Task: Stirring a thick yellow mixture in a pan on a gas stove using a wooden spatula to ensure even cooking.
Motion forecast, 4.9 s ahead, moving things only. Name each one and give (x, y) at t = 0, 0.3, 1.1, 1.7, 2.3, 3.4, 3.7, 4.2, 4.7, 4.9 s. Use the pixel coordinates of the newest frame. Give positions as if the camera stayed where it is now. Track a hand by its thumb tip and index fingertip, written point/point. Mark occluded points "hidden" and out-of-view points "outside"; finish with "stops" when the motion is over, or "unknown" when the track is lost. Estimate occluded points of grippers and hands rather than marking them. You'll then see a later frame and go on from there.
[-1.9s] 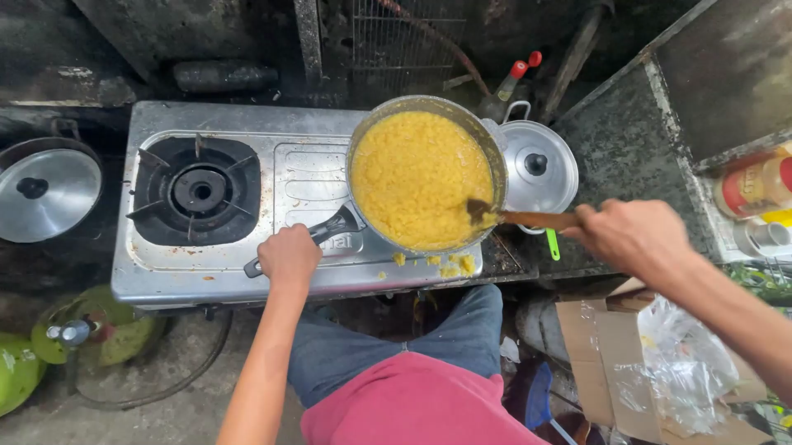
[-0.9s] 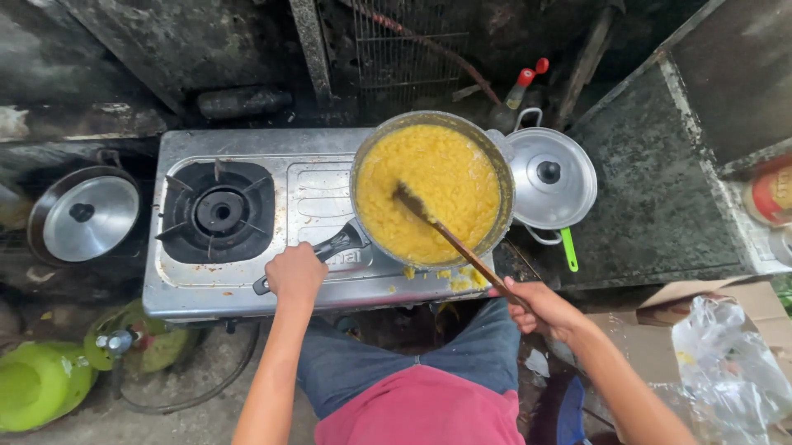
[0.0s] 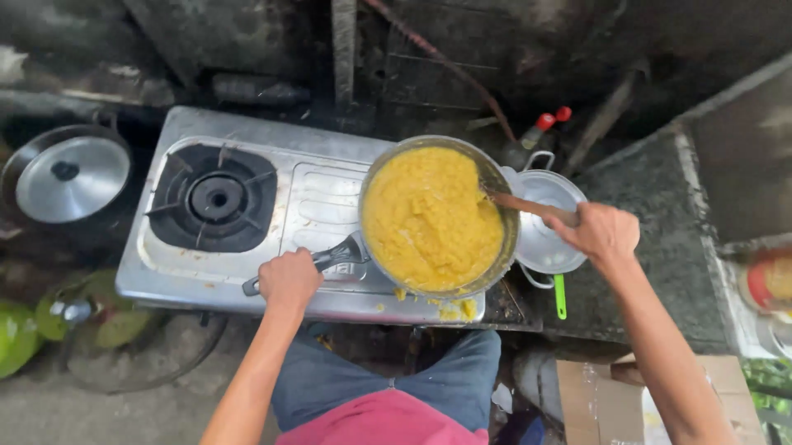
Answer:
wooden spatula: (530, 206) (507, 193) (529, 168) (511, 185) (544, 233) (533, 240) (539, 231) (517, 282) (548, 241) (556, 229)
right hand: (553, 221)/(587, 226) (527, 203)/(555, 198) (558, 175)/(595, 172) (544, 186)/(585, 176) (570, 243)/(617, 247) (586, 273)/(626, 276) (583, 257)/(616, 254) (536, 307)/(560, 313) (606, 281)/(642, 283) (592, 253)/(636, 268)

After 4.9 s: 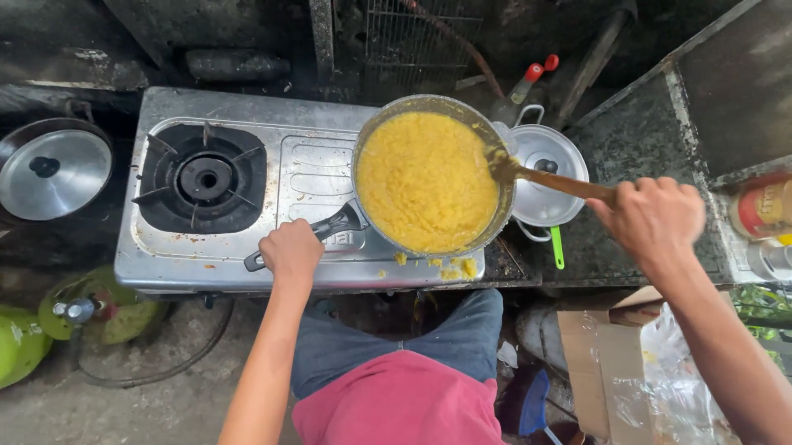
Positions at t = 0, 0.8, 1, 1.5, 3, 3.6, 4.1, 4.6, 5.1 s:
wooden spatula: (552, 180) (501, 210) (537, 170) (486, 208) (477, 245) (436, 228) (451, 257) (459, 248) (431, 216)
right hand: (588, 201)/(632, 213) (536, 231)/(560, 225) (595, 195)/(629, 191) (504, 225)/(534, 231) (506, 275)/(511, 254) (476, 275)/(484, 272) (485, 299)/(467, 287) (497, 328)/(498, 286) (438, 253)/(444, 226)

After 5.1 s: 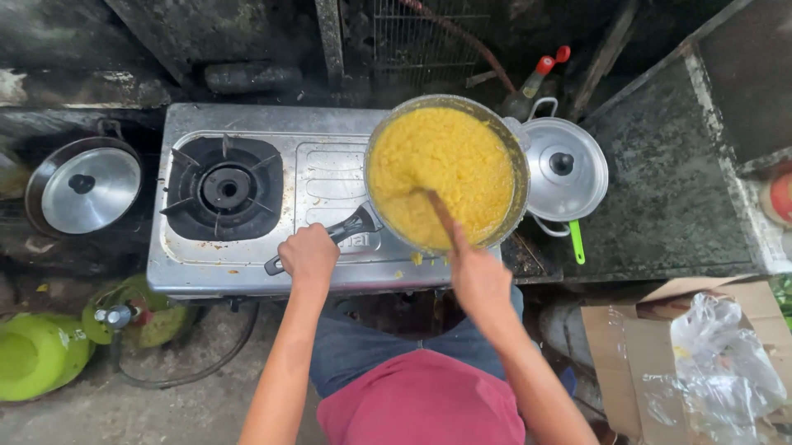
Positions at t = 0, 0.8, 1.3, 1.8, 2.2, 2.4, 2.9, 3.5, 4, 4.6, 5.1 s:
wooden spatula: (443, 216) (466, 231) (496, 272) (498, 247) (483, 232) (477, 214) (495, 231) (520, 257) (527, 240) (470, 227) (513, 209)
right hand: (451, 254)/(456, 226) (477, 263)/(484, 245) (522, 332)/(535, 282) (526, 298)/(531, 254) (496, 271)/(506, 233) (488, 252)/(501, 210) (506, 271)/(520, 225) (546, 311)/(562, 260) (552, 286)/(565, 238) (493, 275)/(489, 233) (529, 250)/(537, 200)

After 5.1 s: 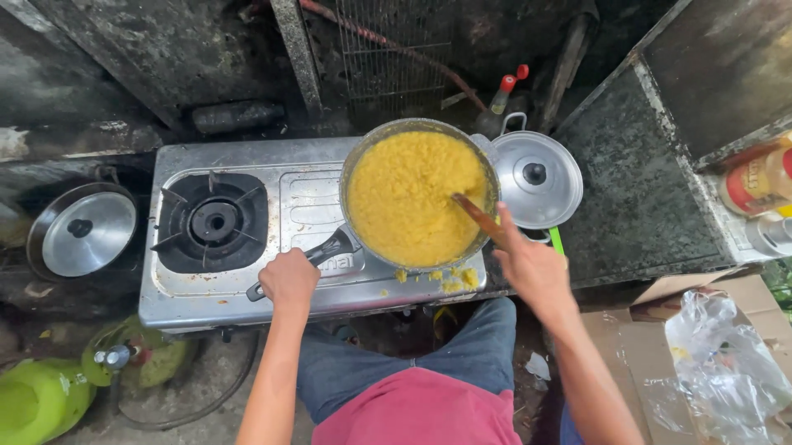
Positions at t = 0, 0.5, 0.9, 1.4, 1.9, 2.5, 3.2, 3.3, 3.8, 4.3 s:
wooden spatula: (479, 218) (490, 267) (448, 217) (505, 262) (421, 228) (482, 248) (441, 214) (455, 214) (490, 260) (450, 220)
right hand: (499, 255)/(501, 207) (522, 310)/(546, 242) (468, 256)/(465, 209) (550, 311)/(544, 248) (444, 260)/(448, 212) (510, 290)/(517, 246) (458, 240)/(464, 198) (477, 241)/(483, 198) (519, 308)/(537, 272) (459, 245)/(481, 210)

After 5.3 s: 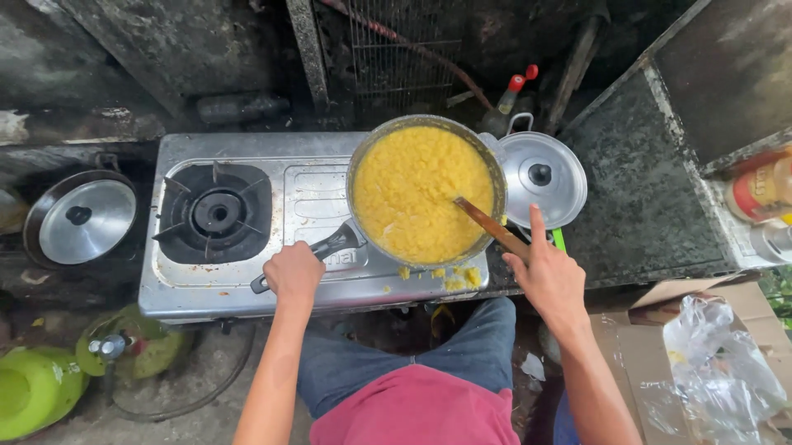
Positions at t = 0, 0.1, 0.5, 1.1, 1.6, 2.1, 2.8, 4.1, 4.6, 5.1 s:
wooden spatula: (490, 225) (492, 229) (498, 245) (517, 249) (462, 214) (522, 235) (448, 237) (436, 239) (495, 244) (449, 226)
right hand: (507, 260)/(534, 209) (504, 261)/(535, 213) (533, 272)/(561, 234) (568, 305)/(583, 232) (505, 248)/(495, 199) (615, 281)/(588, 210) (506, 280)/(482, 235) (489, 278)/(484, 241) (573, 297)/(565, 255) (489, 270)/(492, 239)

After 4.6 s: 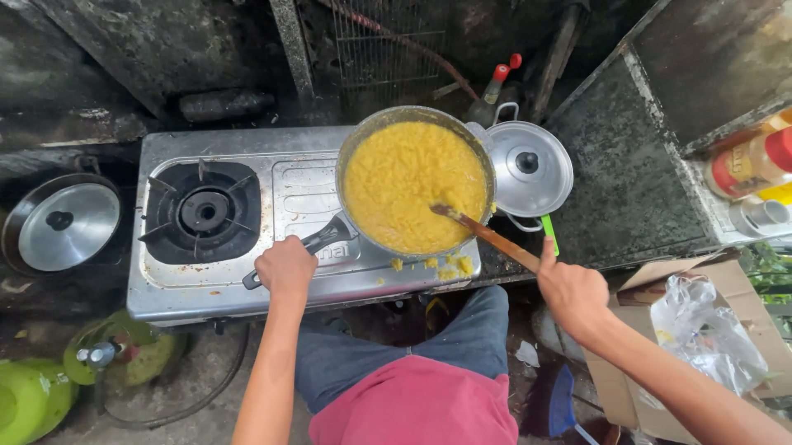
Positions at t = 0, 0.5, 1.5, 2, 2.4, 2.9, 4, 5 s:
wooden spatula: (488, 235) (441, 219) (453, 256) (440, 221) (492, 241) (438, 217) (496, 241) (440, 212)
right hand: (564, 284)/(556, 243) (482, 261)/(484, 231) (499, 303)/(503, 295) (492, 251)/(490, 258) (571, 272)/(566, 278) (493, 252)/(484, 259) (569, 273)/(565, 277) (487, 246)/(482, 253)

